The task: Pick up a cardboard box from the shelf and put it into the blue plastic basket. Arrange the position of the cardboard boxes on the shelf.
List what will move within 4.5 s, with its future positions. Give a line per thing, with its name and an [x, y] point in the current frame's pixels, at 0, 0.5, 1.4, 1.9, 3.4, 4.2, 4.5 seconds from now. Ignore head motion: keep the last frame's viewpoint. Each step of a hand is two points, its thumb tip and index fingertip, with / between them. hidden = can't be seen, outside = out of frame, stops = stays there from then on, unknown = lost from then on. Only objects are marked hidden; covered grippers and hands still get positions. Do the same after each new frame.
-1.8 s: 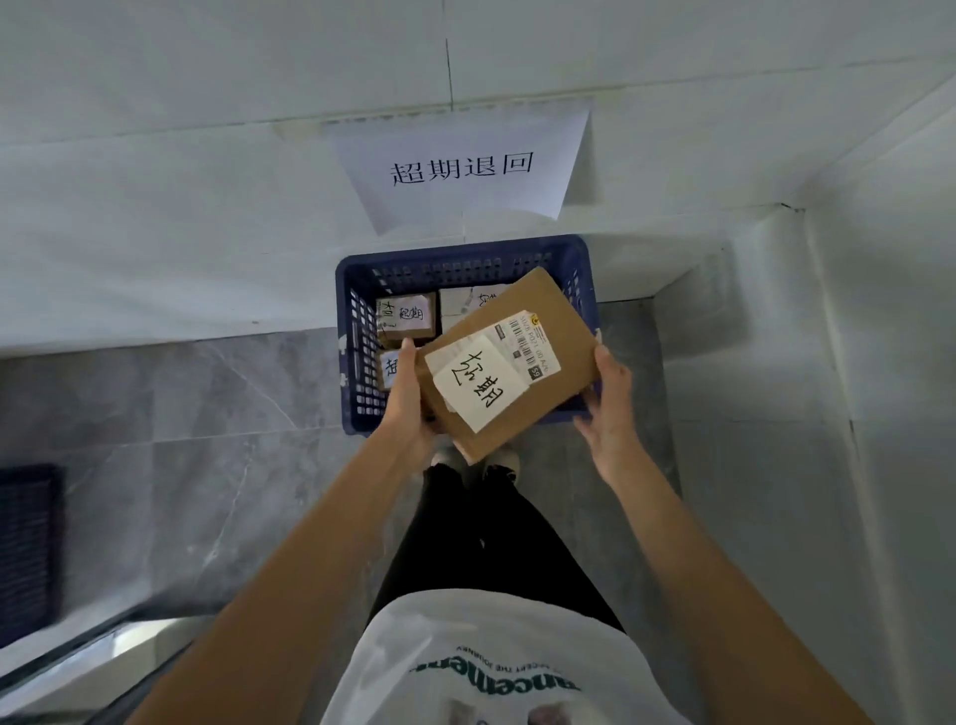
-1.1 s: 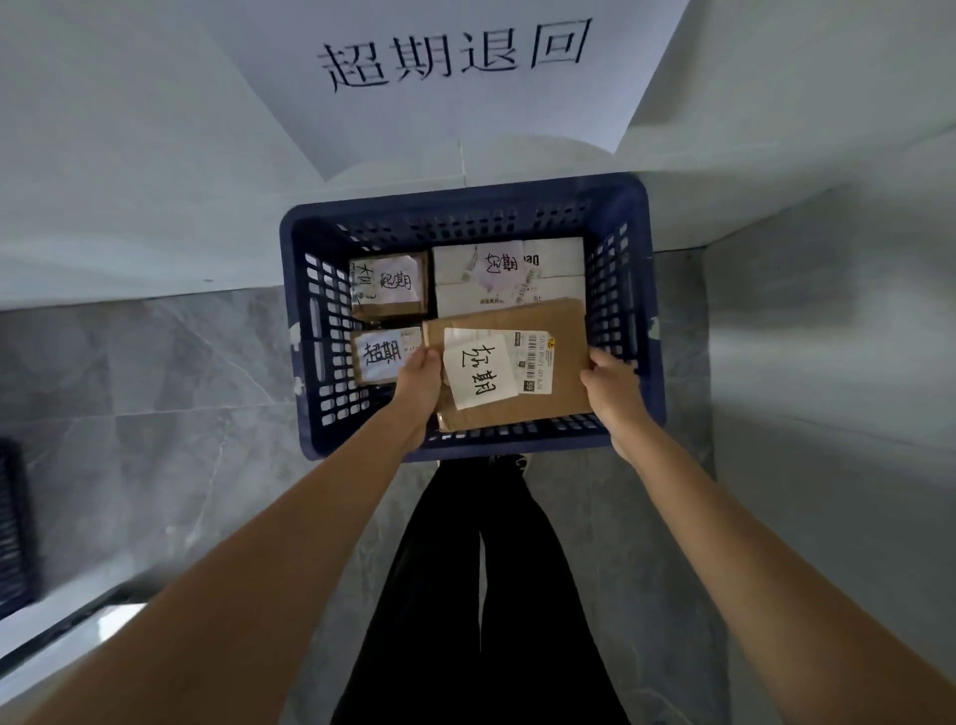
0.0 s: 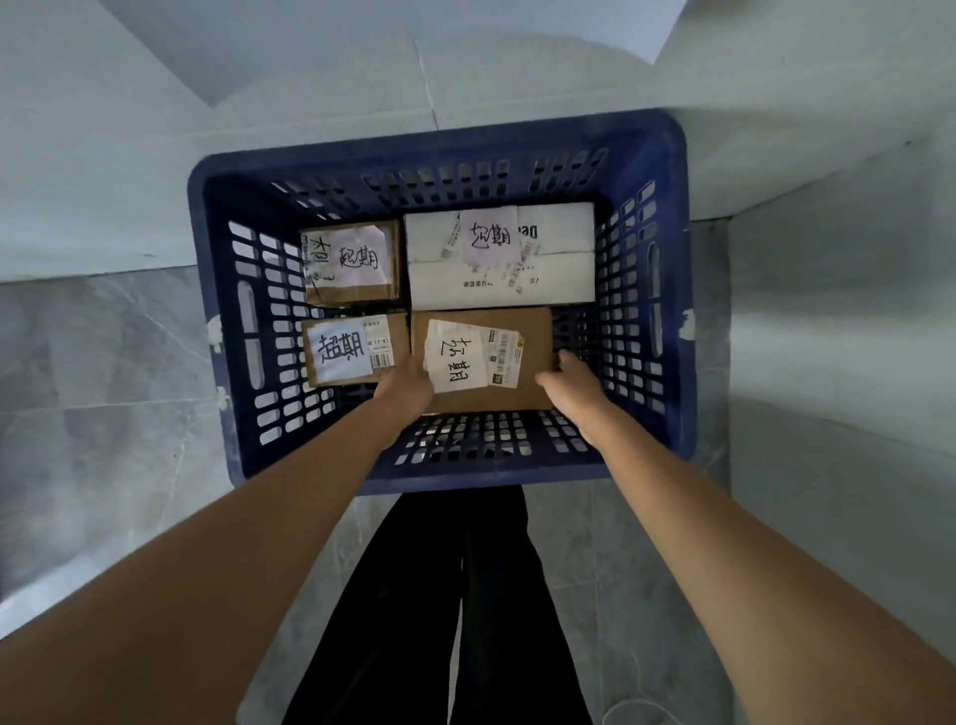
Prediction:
flat cardboard box with handwritten note: [482, 359] [446, 441] hidden hidden hidden hidden hidden
left hand: [424, 379]/[425, 373] [345, 370]/[341, 304] outside outside outside outside outside
right hand: [545, 377]/[540, 361] [479, 335]/[528, 270] outside outside outside unknown

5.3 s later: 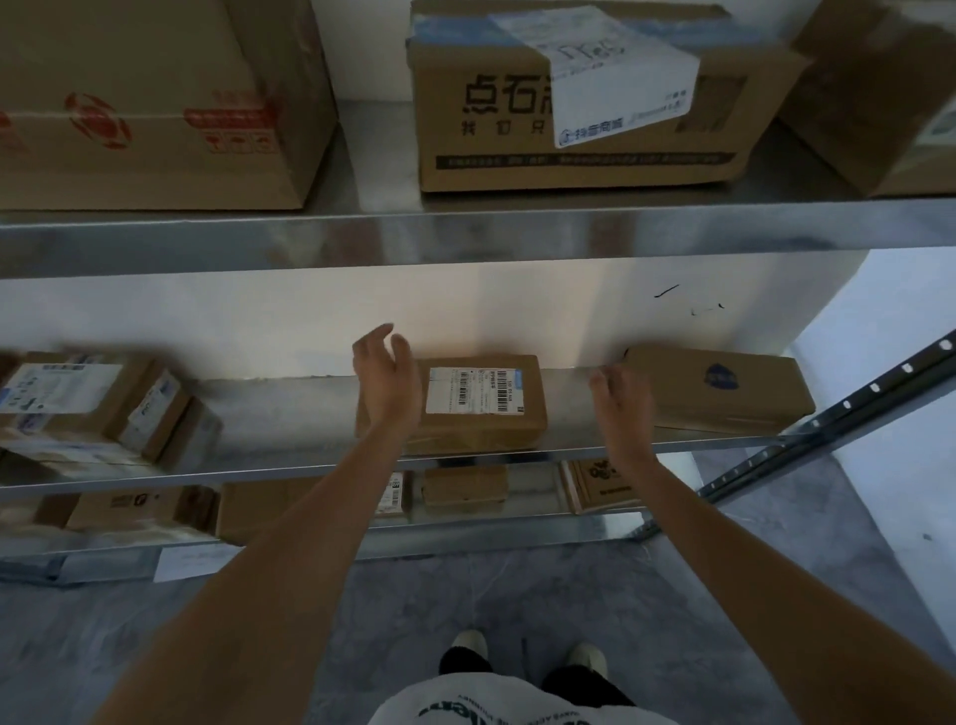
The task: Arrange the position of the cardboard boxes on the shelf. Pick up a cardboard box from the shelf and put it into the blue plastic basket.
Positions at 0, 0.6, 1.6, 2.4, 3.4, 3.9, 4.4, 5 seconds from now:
long cardboard box with blue logo and handwritten note: [717, 389] [713, 390] [723, 363] [732, 432] outside outside outside outside
left hand: [393, 336]/[391, 327] [643, 359]/[622, 352] [642, 338]/[658, 346] [668, 384]/[691, 404] outside outside outside outside
right hand: [591, 371]/[590, 383] [785, 374]/[808, 368] [852, 342]/[805, 361] [863, 437]/[819, 449] outside outside outside outside

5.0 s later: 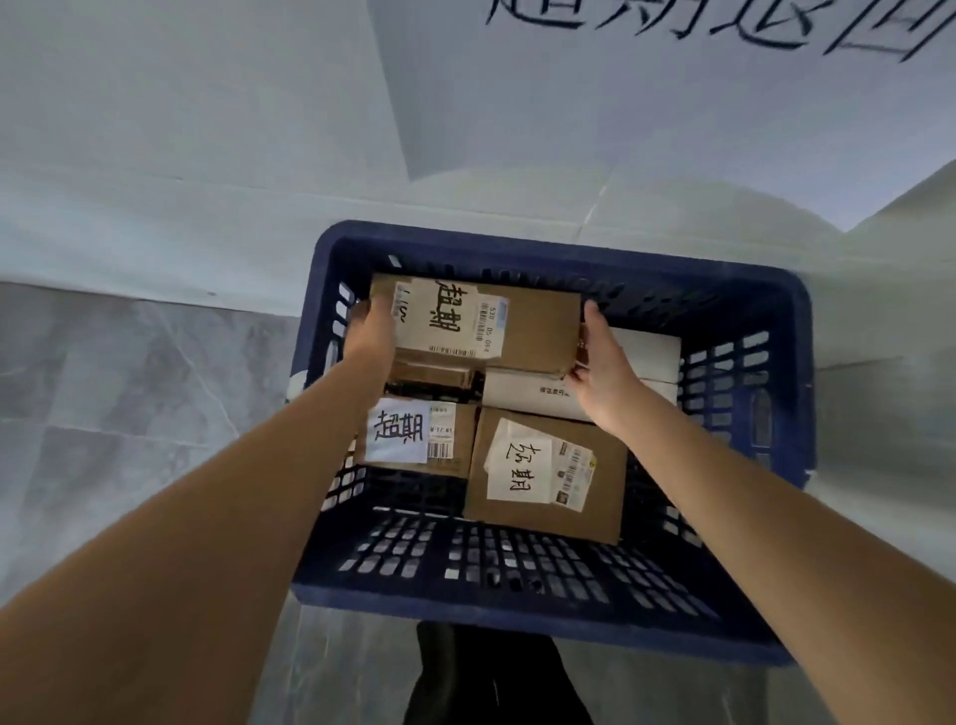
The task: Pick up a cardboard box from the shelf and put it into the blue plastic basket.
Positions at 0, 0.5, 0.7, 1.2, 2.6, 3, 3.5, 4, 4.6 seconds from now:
left hand: [384, 285]/[395, 302] [382, 322]/[376, 323] [351, 409]/[336, 392] unknown
right hand: [579, 306]/[562, 322] [564, 296]/[560, 315] [470, 356]/[496, 323] outside outside outside outside outside outside

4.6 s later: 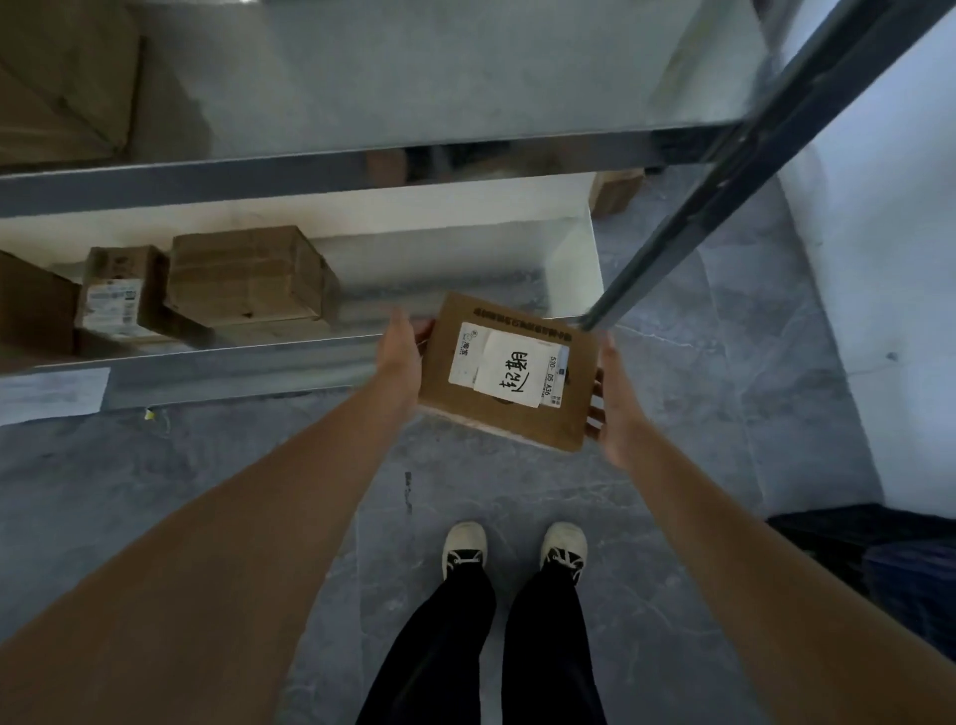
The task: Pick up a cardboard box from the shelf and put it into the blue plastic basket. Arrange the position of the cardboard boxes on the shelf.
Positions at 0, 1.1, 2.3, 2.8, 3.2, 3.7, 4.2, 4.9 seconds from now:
square cardboard box with black printed logo and handwritten note: [508, 372] [795, 521] outside outside outside outside outside hidden
left hand: [402, 315]/[444, 325] [797, 437]/[802, 474] outside outside outside outside outside [538, 718]/[474, 653]
right hand: [601, 339]/[560, 370] [921, 559]/[838, 550] outside outside outside outside outside [684, 607]/[682, 532]

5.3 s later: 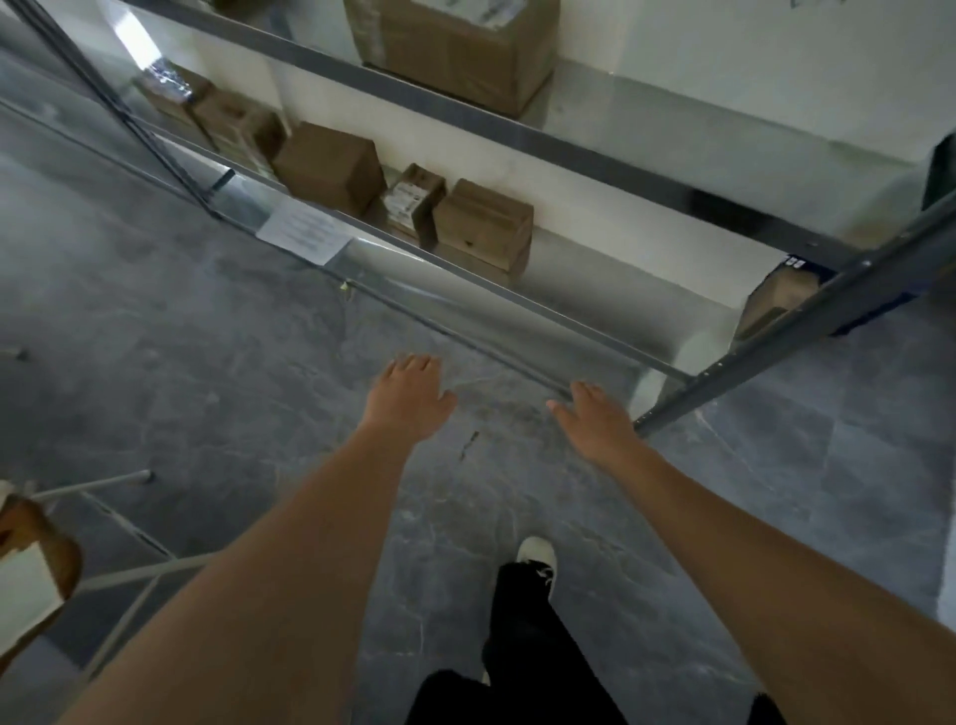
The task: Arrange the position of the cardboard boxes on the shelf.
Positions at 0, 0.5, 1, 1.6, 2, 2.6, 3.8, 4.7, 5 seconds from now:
taped cardboard box marked 7786: [484, 224] [484, 224] [484, 224] [486, 223] [487, 225] [486, 245] [513, 260] [539, 268] [539, 268]
left hand: [451, 389]/[434, 355] [374, 314]/[364, 293] [410, 264]/[402, 251] [431, 233]/[424, 214] [433, 215]/[445, 205] [428, 203]/[444, 205] [463, 219]/[471, 231] [459, 190]/[460, 190] [374, 174]/[374, 175]
right hand: [551, 402]/[576, 380] [466, 344]/[492, 331] [477, 290]/[505, 291] [493, 225]/[514, 241] [521, 205]/[521, 224] [533, 212]/[513, 230] [549, 229]/[535, 250] [553, 218]/[579, 234] [450, 184]/[462, 199]

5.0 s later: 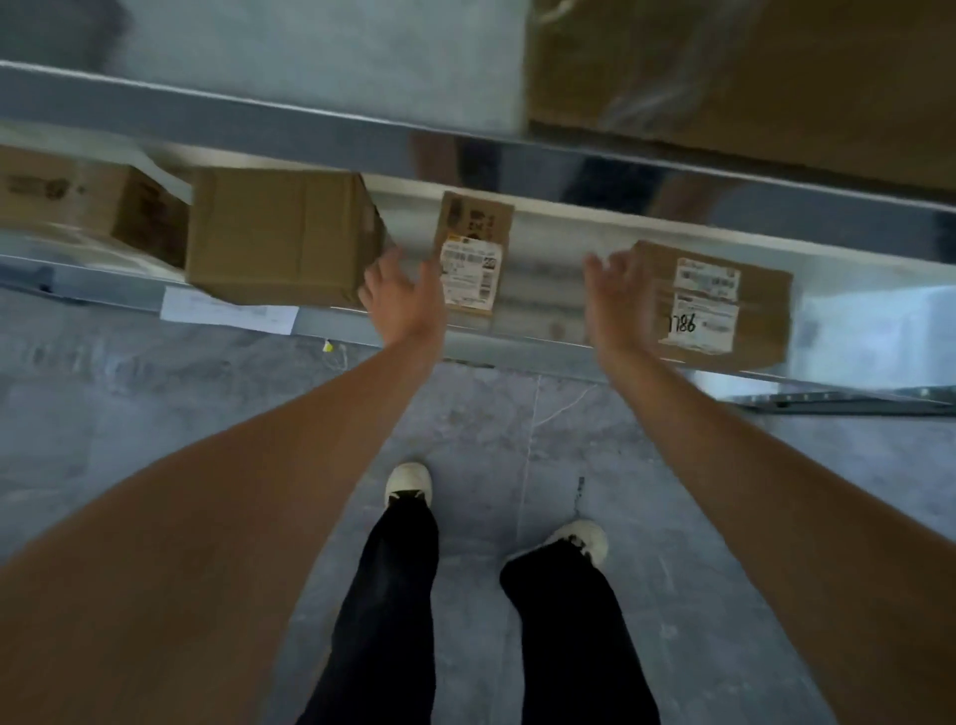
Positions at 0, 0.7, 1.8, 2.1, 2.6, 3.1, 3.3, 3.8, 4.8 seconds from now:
small narrow cardboard box with shipping label: [472, 254] [474, 273] [520, 265] stops
plain cardboard box with handwriting on shipping label: [284, 236] [284, 236] [284, 236] [284, 236] [283, 234] [280, 233] [276, 262] [281, 261] [309, 240]
left hand: [421, 262]/[408, 252] [409, 254]/[441, 272] [483, 268]/[504, 284] [278, 201]/[299, 209] [173, 247]/[197, 257] [129, 215]/[171, 214] [111, 198]/[163, 197] [140, 216]/[180, 225] [50, 235]/[84, 235]
right hand: [591, 250]/[599, 259] [516, 263]/[485, 281] [525, 281]/[514, 285] [492, 245]/[522, 238] [304, 245]/[335, 268] [335, 189]/[334, 227] [340, 183]/[347, 237] [338, 186]/[338, 231] [277, 190]/[353, 199]

